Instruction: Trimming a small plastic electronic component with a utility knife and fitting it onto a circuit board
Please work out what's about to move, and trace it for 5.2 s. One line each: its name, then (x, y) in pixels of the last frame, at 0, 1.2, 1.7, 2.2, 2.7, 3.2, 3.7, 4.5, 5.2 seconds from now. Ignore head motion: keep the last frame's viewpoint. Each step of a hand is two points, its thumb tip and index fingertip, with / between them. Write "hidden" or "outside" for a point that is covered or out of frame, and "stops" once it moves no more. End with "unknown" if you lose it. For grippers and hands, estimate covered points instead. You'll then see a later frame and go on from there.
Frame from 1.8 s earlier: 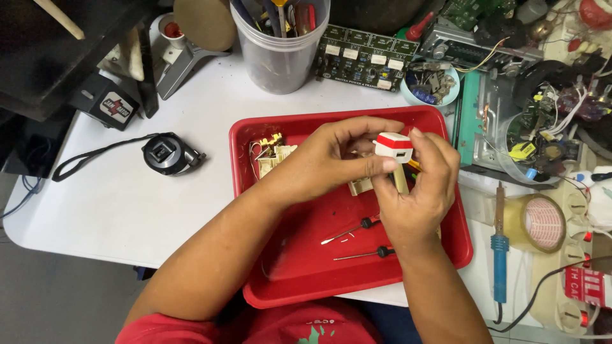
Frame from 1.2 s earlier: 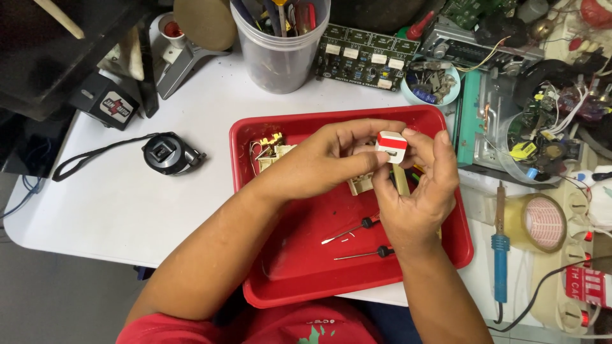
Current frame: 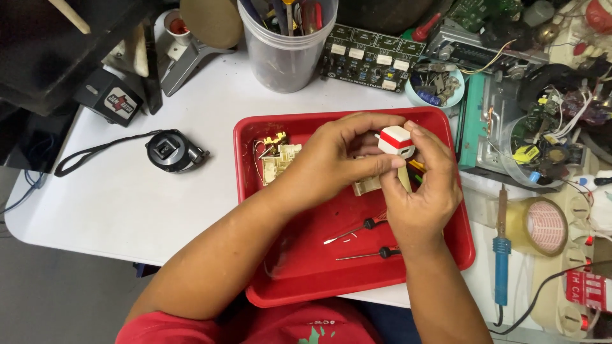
white USB charger with red stripe: (396, 142) (402, 146) (400, 149) (400, 147) (403, 147) (401, 148) (396, 147) (373, 111) (373, 106)
left hand: (410, 167)/(412, 121) (393, 162)/(404, 125) (395, 152)/(415, 125) (392, 149)/(407, 113) (391, 143)/(409, 126) (392, 146)/(407, 128) (392, 148)/(404, 129) (369, 122)/(377, 91) (372, 121)/(381, 79)
right hand: (392, 150)/(414, 130) (393, 156)/(424, 133) (388, 160)/(413, 132) (387, 155)/(408, 130) (387, 155)/(431, 134) (390, 152)/(418, 136) (387, 153)/(413, 134) (406, 225)/(412, 199) (402, 183)/(409, 158)

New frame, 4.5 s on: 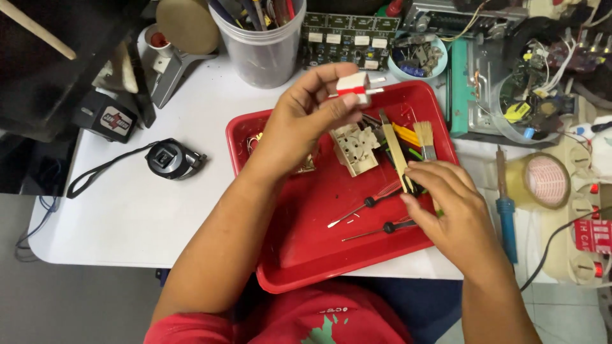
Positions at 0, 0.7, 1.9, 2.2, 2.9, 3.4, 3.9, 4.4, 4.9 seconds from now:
white USB charger with red stripe: (353, 90) (352, 85) (352, 92) (356, 96) (360, 101) (363, 103) stops
yellow utility knife: (397, 155) (394, 144) (519, 86) (500, 107) (464, 150) (463, 154) (462, 153) (458, 146) (453, 142)
left hand: (351, 101)/(355, 71) (353, 100)/(356, 58) (343, 93)/(364, 73) (348, 98)/(366, 84) (353, 100)/(374, 83) (352, 100)/(378, 85) (351, 100)/(379, 91) (352, 99)/(379, 97) (353, 99)/(377, 102)
right hand: (404, 197)/(407, 171) (398, 159)/(402, 133) (461, 95)/(482, 47) (510, 85)/(478, 71) (427, 129)/(429, 118) (428, 128)/(418, 115) (426, 128)/(417, 116) (427, 126)/(415, 115) (426, 121)/(412, 115)

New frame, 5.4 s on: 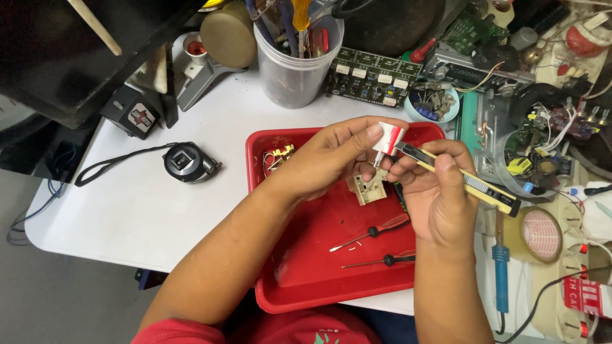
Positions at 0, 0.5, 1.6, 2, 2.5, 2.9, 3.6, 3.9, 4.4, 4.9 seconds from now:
left hand: (379, 129)/(403, 135) (380, 132)/(405, 126) (379, 131)/(403, 131) (380, 133)/(402, 132) (382, 139)/(402, 127) (383, 140)/(404, 125) (377, 129)/(402, 114) (376, 127)/(401, 122) (376, 127)/(392, 137) (374, 119)/(374, 135)

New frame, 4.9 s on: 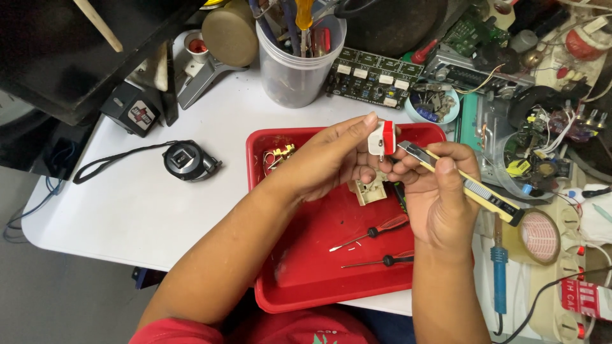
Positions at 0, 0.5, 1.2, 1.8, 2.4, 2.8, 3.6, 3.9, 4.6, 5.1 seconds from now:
white USB charger with red stripe: (383, 139) (386, 142) (388, 135) (388, 136) (391, 139) (387, 140) (368, 145) (368, 145) (368, 148) (362, 163)
yellow utility knife: (465, 183) (468, 183) (477, 180) (476, 180) (473, 184) (485, 188) (458, 195) (453, 196) (463, 192) (473, 176)
left hand: (376, 119)/(375, 135) (380, 131)/(407, 122) (383, 138)/(401, 116) (383, 139)/(398, 118) (379, 130)/(406, 118) (379, 130)/(407, 120) (367, 105)/(387, 148) (367, 107)/(388, 152) (370, 108)/(391, 151) (365, 110)/(372, 186)
right hand: (443, 162)/(433, 152) (445, 162)/(435, 151) (457, 157)/(447, 146) (456, 157)/(445, 146) (444, 163)/(442, 145) (458, 168)/(450, 157) (427, 177)/(422, 157) (420, 177)/(415, 160) (441, 170)/(434, 148) (457, 168)/(428, 154)

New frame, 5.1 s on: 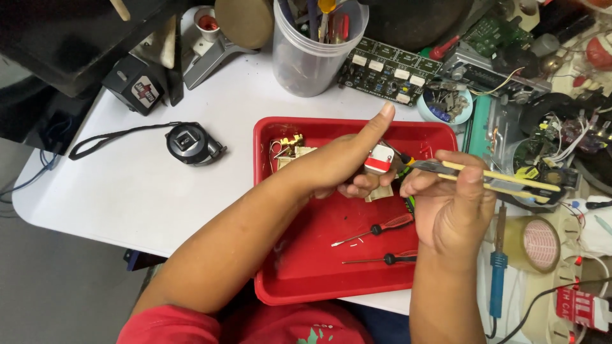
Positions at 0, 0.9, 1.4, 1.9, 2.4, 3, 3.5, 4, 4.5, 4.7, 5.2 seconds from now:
white USB charger with red stripe: (379, 160) (381, 164) (382, 166) (381, 164) (396, 154) (398, 144) (397, 131) (388, 130) (396, 133) (397, 135) (398, 138)
yellow utility knife: (490, 181) (481, 185) (482, 182) (476, 177) (500, 202) (415, 201) (429, 195) (484, 214) (479, 209) (480, 207) (483, 204)
left hand: (388, 103)/(386, 184) (395, 108)/(389, 192) (398, 110)/(388, 194) (391, 109)/(385, 190) (401, 136)/(394, 169) (416, 152)/(411, 150) (410, 131)/(416, 128) (395, 144)/(403, 128) (407, 151)/(405, 134) (410, 152)/(404, 136) (409, 152)/(406, 141)
right hand: (474, 171)/(444, 155) (466, 169)/(435, 163) (460, 168)/(434, 165) (448, 170)/(435, 155) (479, 162)/(466, 140) (401, 157)/(420, 142) (418, 164)/(429, 135) (455, 172)/(450, 155) (437, 171)/(437, 156) (442, 168)/(436, 155) (443, 166)/(436, 154)

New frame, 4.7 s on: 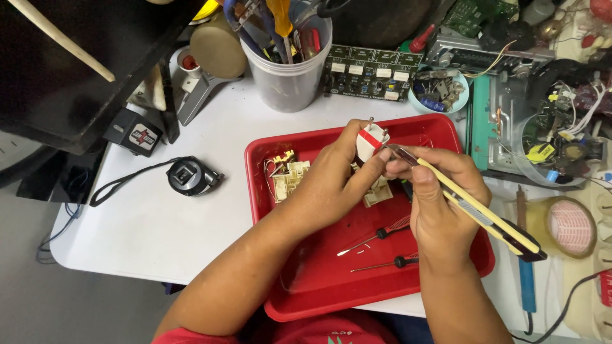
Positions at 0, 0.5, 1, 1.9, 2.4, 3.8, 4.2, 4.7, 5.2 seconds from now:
white USB charger with red stripe: (371, 141) (372, 144) (374, 146) (374, 148) (374, 151) (372, 150) (372, 151) stops
yellow utility knife: (469, 204) (472, 200) (473, 198) (476, 196) (476, 190) (474, 193) (476, 195) (477, 190) (476, 187)
left hand: (385, 157)/(380, 140) (385, 157)/(382, 145) (388, 161)/(385, 148) (388, 163)/(387, 153) (388, 164)/(382, 152) (388, 165)/(382, 156) (388, 166)/(382, 157) stops

